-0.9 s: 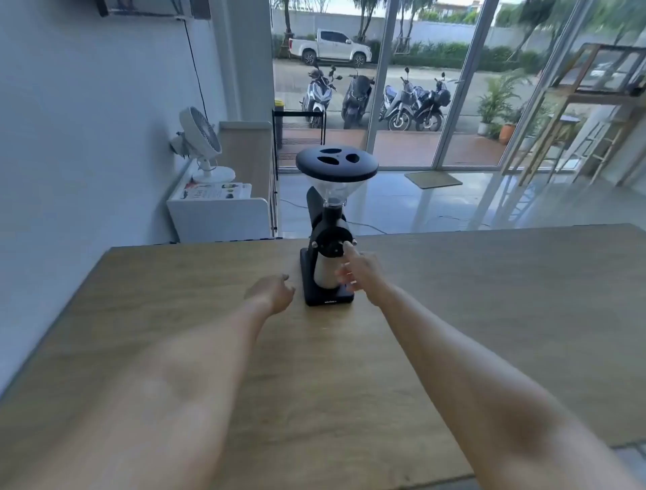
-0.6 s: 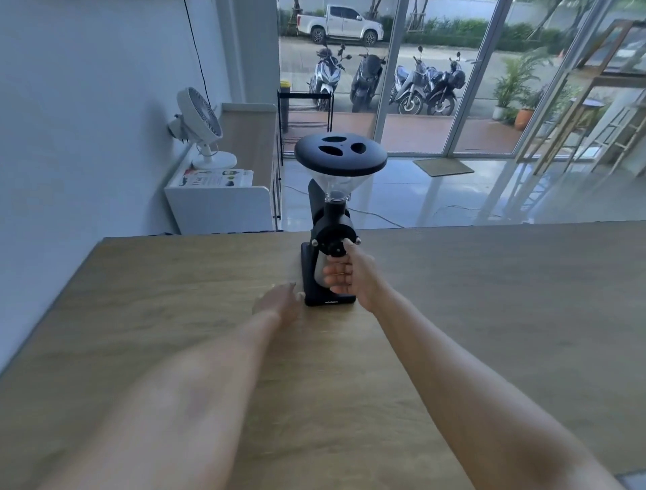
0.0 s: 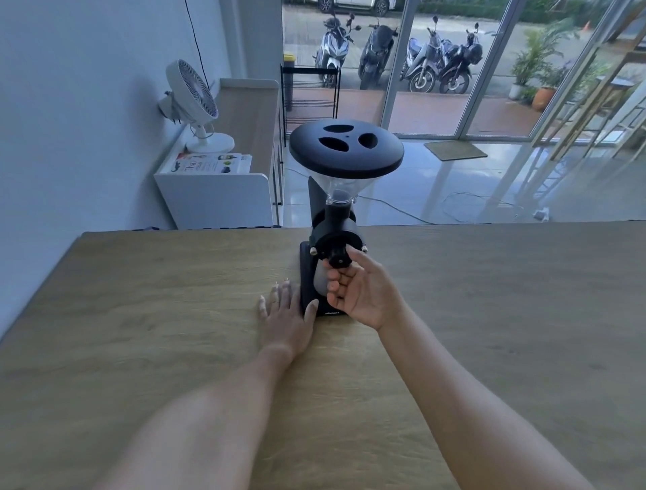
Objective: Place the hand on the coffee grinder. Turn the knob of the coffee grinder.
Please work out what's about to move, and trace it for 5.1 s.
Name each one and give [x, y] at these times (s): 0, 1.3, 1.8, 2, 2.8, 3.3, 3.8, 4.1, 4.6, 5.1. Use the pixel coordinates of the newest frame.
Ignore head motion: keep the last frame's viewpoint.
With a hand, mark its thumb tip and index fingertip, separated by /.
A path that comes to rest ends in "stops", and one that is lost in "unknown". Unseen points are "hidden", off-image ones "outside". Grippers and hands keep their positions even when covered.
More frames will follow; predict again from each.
right hand: [341, 250]/[320, 266] [339, 248]/[330, 263] [345, 249]/[319, 263] [343, 250]/[320, 263] [340, 248]/[329, 260] [340, 248]/[332, 260] [337, 248]/[338, 260] [343, 246]/[325, 265] [342, 246]/[321, 261] [340, 247]/[327, 260]

